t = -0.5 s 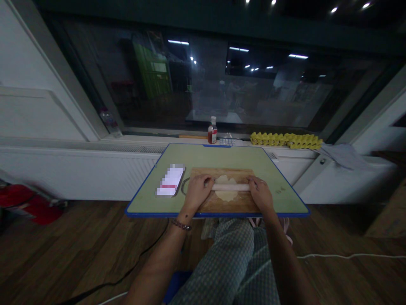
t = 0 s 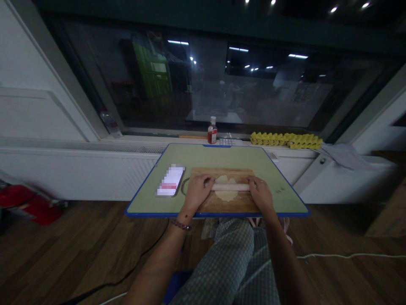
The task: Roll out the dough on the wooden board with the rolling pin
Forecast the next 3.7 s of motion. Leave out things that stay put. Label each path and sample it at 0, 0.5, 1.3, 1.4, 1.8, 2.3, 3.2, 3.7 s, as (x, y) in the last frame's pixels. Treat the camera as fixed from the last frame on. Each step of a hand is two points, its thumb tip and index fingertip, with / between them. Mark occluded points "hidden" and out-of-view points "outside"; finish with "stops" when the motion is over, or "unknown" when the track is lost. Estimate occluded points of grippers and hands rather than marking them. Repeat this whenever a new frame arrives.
left hand: (212, 179)/(214, 180) (212, 180)/(215, 180) (212, 181)/(214, 179) (213, 182)/(214, 178) (213, 178)/(212, 174) (213, 185)/(212, 178) (214, 179)/(214, 177) (214, 168)/(211, 166)
right hand: (251, 180)/(246, 179) (251, 179)/(247, 179) (247, 182)/(245, 178) (248, 183)/(246, 179) (246, 178)/(246, 176) (249, 186)/(248, 180) (247, 182)/(248, 178) (242, 169)/(246, 164)

